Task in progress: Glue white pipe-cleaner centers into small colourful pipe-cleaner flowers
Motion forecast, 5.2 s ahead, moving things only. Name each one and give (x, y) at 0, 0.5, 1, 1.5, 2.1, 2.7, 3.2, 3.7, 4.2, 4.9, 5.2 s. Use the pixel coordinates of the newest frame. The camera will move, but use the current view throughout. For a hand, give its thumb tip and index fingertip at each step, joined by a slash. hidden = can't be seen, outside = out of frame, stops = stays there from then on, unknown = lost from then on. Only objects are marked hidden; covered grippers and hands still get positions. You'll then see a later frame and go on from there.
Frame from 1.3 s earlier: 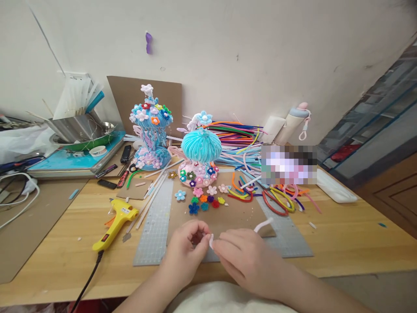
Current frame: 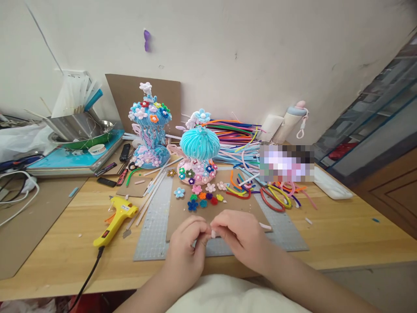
long white pipe cleaner: (262, 225) (249, 220) (211, 231) (213, 237) (223, 240) (212, 299) (196, 288) (183, 212) (160, 229) (207, 251) (211, 254)
left hand: (206, 232)/(213, 238) (208, 222)/(204, 227) (211, 230)/(211, 237) (212, 233)/(210, 239) (212, 289)/(222, 282) (220, 278)/(212, 291) (203, 245)/(207, 249) (213, 262)/(210, 279) (204, 260)/(206, 266) (208, 258)/(212, 254) (208, 253)/(206, 271)
right hand: (218, 229)/(212, 234) (215, 237)/(210, 242) (214, 226)/(212, 229) (215, 237)/(215, 248) (221, 288)/(231, 300) (232, 290)/(225, 292) (214, 242)/(220, 250) (220, 247)/(219, 256) (210, 255)/(218, 263) (212, 247)/(219, 258) (210, 259)/(216, 268)

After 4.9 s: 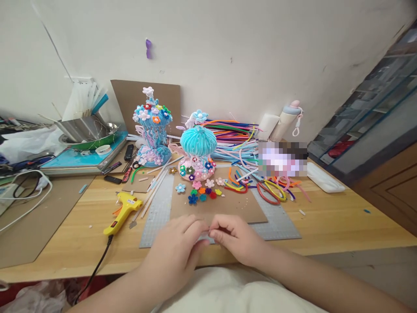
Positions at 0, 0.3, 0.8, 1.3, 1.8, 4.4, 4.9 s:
long white pipe cleaner: (205, 235) (208, 237) (183, 251) (265, 216) (249, 206) (247, 197) (260, 202)
scissors with red and yellow handles: (266, 188) (266, 188) (266, 188) (266, 188) (266, 188) (263, 240) (268, 235)
left hand: (205, 239)/(209, 237) (206, 236)/(204, 251) (207, 210)/(208, 212) (224, 211)/(225, 209) (224, 216)/(224, 217) (245, 210)/(238, 216) (255, 207)/(246, 213)
right hand: (209, 231)/(216, 241) (208, 241)/(213, 249) (218, 210)/(217, 215) (224, 210)/(224, 217) (229, 212)/(227, 216) (257, 252)/(253, 246) (255, 235)/(253, 239)

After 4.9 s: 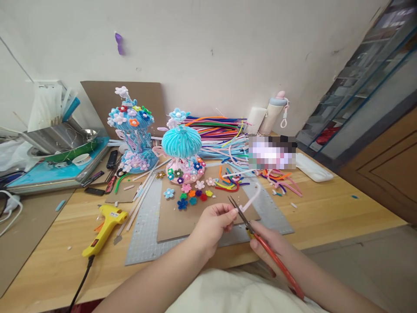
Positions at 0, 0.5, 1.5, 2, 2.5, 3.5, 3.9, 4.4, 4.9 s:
small white pipe-cleaner center: hidden hidden (235, 202) (154, 228) hidden hidden hidden hidden hidden
scissors with red and yellow handles: (258, 239) (257, 233) (258, 226) (267, 200) (264, 202) (264, 202) (264, 202) (265, 193) (257, 183)
left hand: (243, 210)/(235, 216) (244, 205)/(239, 209) (241, 201)/(237, 206) (156, 227)/(154, 234) (141, 253)/(145, 257) (143, 252)/(149, 253) (142, 255)/(149, 250) (143, 255)/(147, 250) (144, 255)/(150, 250)
right hand: (245, 241)/(244, 242) (243, 226)/(248, 238) (244, 213)/(254, 235) (258, 201)/(265, 209) (255, 200)/(265, 208) (256, 201)/(265, 210) (255, 201)/(264, 210) (254, 192)/(265, 197) (253, 183)/(263, 186)

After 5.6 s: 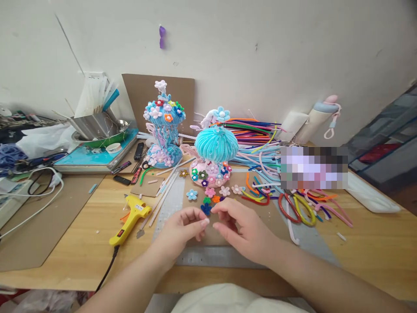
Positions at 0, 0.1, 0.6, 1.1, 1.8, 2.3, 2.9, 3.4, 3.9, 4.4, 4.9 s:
small white pipe-cleaner center: (208, 221) (213, 213) (219, 215) (218, 217) (226, 209) (221, 216) (220, 216) (220, 216) (220, 217) (220, 218) (226, 217)
left hand: (212, 221)/(206, 224) (218, 212)/(213, 215) (221, 214)/(219, 215) (221, 215)/(219, 218) (207, 201)/(204, 205) (222, 217)/(221, 212) (223, 216)/(219, 218) (224, 216)/(221, 218) (225, 217)/(220, 222) (218, 217)/(219, 219) (172, 210)/(172, 205)
right hand: (218, 226)/(212, 217) (219, 217)/(213, 216) (222, 212)/(222, 216) (223, 218)/(221, 221) (231, 209)/(227, 211) (222, 217)/(223, 219) (223, 213)/(225, 214) (225, 217)/(224, 221) (224, 218)/(223, 221) (221, 218)/(222, 221) (228, 218)/(228, 220)

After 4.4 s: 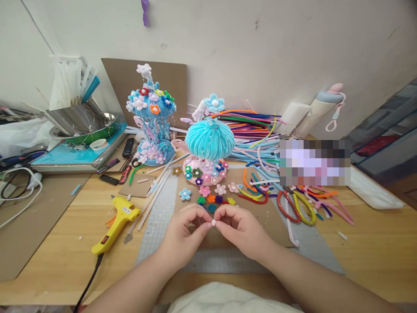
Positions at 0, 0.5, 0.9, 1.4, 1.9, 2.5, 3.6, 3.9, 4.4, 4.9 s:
small white pipe-cleaner center: (213, 223) (219, 222) (224, 228) (224, 223) (223, 235) (224, 239) (224, 238) (222, 231) (220, 223) (217, 220)
yellow hot glue gun: (118, 221) (118, 221) (113, 219) (111, 240) (164, 259) (168, 260) (173, 266) (131, 242) (120, 226) (120, 226)
left hand: (211, 222)/(212, 225) (158, 216)/(159, 210) (115, 227)/(105, 217) (114, 265)/(130, 253) (157, 270)/(168, 270) (160, 271)/(167, 273) (168, 281)/(176, 281) (145, 245)/(144, 245) (172, 222)/(173, 214) (209, 214)/(201, 217)
right hand: (214, 222)/(216, 225) (222, 222)/(222, 226) (231, 229)/(229, 234) (229, 223)/(229, 229) (229, 234)/(225, 239) (230, 238)/(227, 243) (230, 236)/(226, 242) (230, 230)/(227, 237) (225, 224)/(225, 229) (216, 221)/(218, 222)

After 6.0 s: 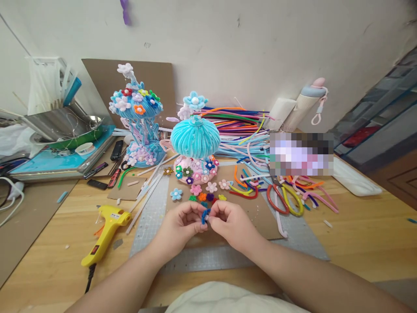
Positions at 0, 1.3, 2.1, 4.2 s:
small white pipe-cleaner center: (207, 218) (206, 217) hidden (177, 211)
dark blue pipe-cleaner flower: (205, 217) (202, 217) (200, 217) (177, 211)
left hand: (209, 225)/(205, 213) (210, 219)/(204, 220) (206, 216)/(198, 220) (167, 199)/(163, 212)

